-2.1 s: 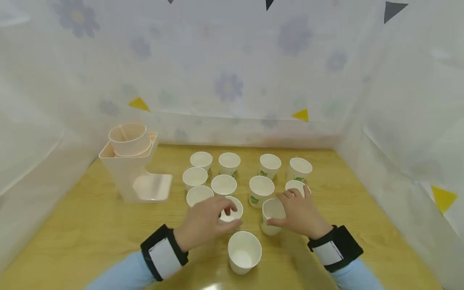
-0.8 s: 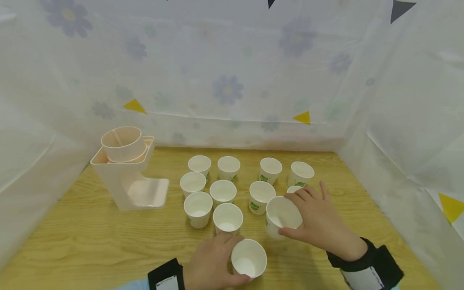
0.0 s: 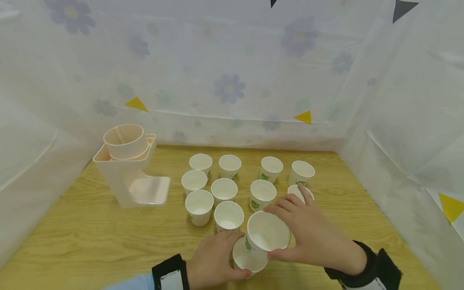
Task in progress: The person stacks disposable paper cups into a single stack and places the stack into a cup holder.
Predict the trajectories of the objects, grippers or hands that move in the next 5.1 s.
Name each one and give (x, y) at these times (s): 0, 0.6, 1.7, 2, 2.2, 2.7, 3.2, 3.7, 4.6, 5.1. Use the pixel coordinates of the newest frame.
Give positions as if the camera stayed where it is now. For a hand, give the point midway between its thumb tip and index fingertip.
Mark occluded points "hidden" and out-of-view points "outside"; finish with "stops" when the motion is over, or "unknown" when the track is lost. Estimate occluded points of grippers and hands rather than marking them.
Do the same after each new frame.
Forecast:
white paper cup: (266, 234) (261, 242) (257, 249) (256, 251) (255, 252) (254, 253) stops
right hand: (267, 233) (262, 240) (259, 248) (258, 249) (258, 249) (255, 252) (253, 252) (249, 245) (229, 217) (233, 216)

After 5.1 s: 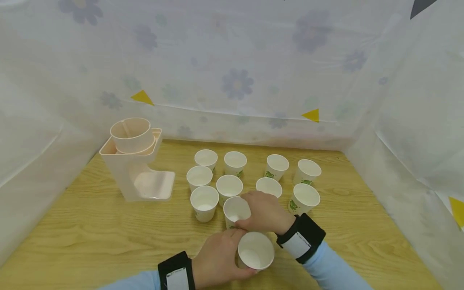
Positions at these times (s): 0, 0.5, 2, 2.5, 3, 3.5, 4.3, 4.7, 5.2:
white paper cup: (254, 255) (255, 250) (256, 232) stops
white paper cup: (236, 212) (257, 203) (266, 208) (265, 211) (263, 213) (261, 215) (258, 217) stops
left hand: (256, 254) (256, 249) (257, 224) stops
right hand: (238, 214) (260, 201) (270, 204) (268, 208) (267, 210) (264, 214) (259, 217) stops

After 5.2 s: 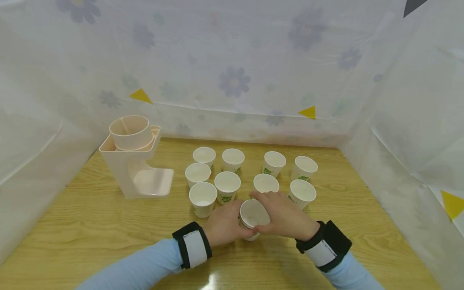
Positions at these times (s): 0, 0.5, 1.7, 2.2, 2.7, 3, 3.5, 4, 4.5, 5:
white paper cup: (266, 184) (266, 184) (262, 188) (263, 186) (265, 184) (268, 183) (266, 187) (263, 197) (260, 201) (259, 204)
right hand: (255, 211) (254, 213) (264, 185) (264, 182) (268, 180) (270, 180) (268, 185) (263, 189) (261, 194) (259, 198)

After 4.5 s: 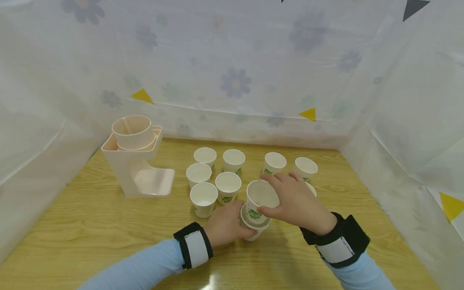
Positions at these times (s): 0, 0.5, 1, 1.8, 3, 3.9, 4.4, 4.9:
white paper cup: (261, 201) (260, 203) (258, 207) (256, 211) stops
white paper cup: (311, 189) (311, 189) (311, 189) (311, 189) (311, 189) (311, 189) (311, 189) (297, 197)
right hand: (262, 194) (260, 198) (259, 205) (256, 211) (256, 215) (256, 215) (281, 194) (298, 187)

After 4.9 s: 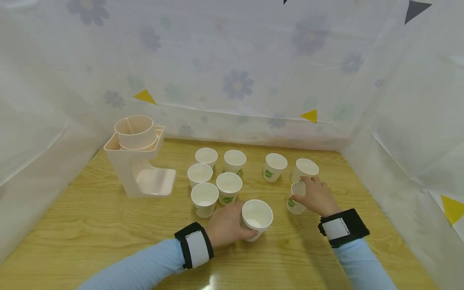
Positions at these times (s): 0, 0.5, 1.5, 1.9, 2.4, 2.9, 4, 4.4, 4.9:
white paper cup: (297, 197) (296, 198) (288, 193) (283, 190) (277, 189) (265, 194) (258, 203) (255, 207) (255, 209)
right hand: (299, 188) (299, 190) (289, 185) (285, 183) (280, 183) (267, 189) (259, 200) (257, 204) (255, 209)

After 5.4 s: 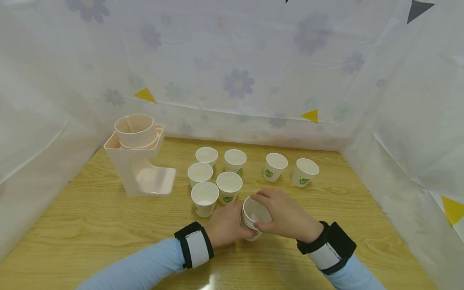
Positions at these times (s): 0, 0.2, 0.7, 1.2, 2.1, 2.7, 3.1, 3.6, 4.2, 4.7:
white paper cup: (205, 198) (205, 198) (205, 198) (205, 198) (205, 198) (208, 198) (207, 199) (213, 197) (235, 183) (259, 190)
left hand: (255, 219) (255, 220) (254, 220) (254, 220) (251, 215) (211, 193) (210, 193) (216, 191) (238, 179) (261, 188)

